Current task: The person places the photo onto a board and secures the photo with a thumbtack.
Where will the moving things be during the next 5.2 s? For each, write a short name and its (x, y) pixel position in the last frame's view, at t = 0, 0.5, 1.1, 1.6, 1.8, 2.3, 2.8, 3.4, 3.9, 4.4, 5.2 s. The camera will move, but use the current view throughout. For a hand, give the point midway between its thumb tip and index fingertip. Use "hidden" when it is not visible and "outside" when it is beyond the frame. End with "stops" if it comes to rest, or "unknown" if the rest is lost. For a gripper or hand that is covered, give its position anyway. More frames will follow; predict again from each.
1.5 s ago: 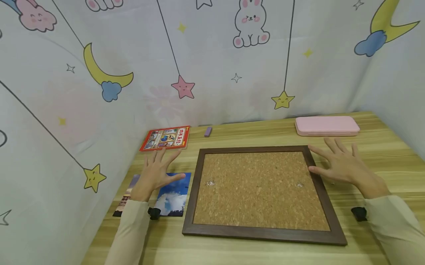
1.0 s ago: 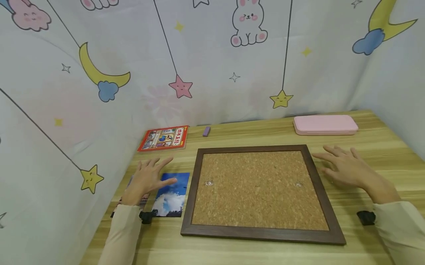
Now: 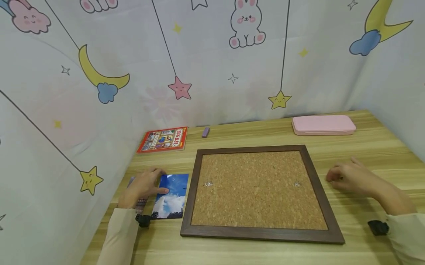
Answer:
blue sky photo: (170, 196) (169, 197) (169, 194) (170, 192) (172, 192) (176, 187) (190, 185) (204, 181) (210, 178) (213, 176) (218, 177)
metal thumbtack: hidden hidden hidden (315, 172) (309, 169) (296, 165) (282, 164) (267, 162) (256, 160) (244, 159) (228, 159)
left hand: (165, 181) (163, 181) (161, 171) (164, 167) (165, 167) (172, 161) (184, 161) (194, 159) (199, 157) (201, 157) (206, 157)
right hand: (323, 182) (325, 182) (317, 177) (312, 171) (307, 168) (293, 164) (281, 163) (264, 162) (252, 159) (241, 158) (225, 159)

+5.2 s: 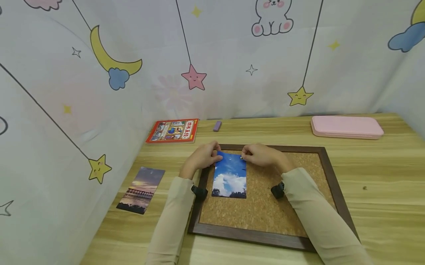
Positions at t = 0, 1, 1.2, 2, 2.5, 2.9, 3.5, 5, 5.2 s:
metal thumbtack: (241, 158) (231, 158) stops
right hand: (238, 156) (227, 158) stops

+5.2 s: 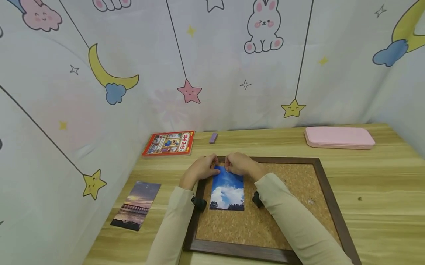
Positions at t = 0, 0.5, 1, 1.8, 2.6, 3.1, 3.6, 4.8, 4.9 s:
left hand: (216, 167) (214, 170) (212, 176) (207, 179) (203, 179) (189, 182) (173, 183) (156, 189) (155, 190)
right hand: (222, 168) (221, 168) (226, 170) (254, 170) (272, 176) (287, 181) (305, 176) (350, 188) (351, 191)

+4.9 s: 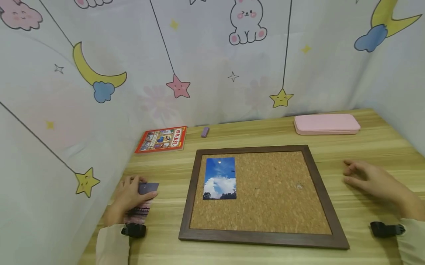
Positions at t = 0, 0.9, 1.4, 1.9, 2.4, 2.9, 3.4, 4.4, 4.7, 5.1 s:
sunset pier photo: (140, 205) (140, 207) (151, 206) (161, 208) (169, 198) (185, 187) (220, 182) (263, 185) (268, 186) (273, 183)
left hand: (149, 186) (149, 185) (161, 182) (171, 181) (176, 173) (186, 162) (213, 154) (255, 157) stops
right hand: (337, 175) (337, 179) (329, 176) (317, 176) (305, 165) (286, 155) (272, 150) (267, 150) (266, 152) (262, 157)

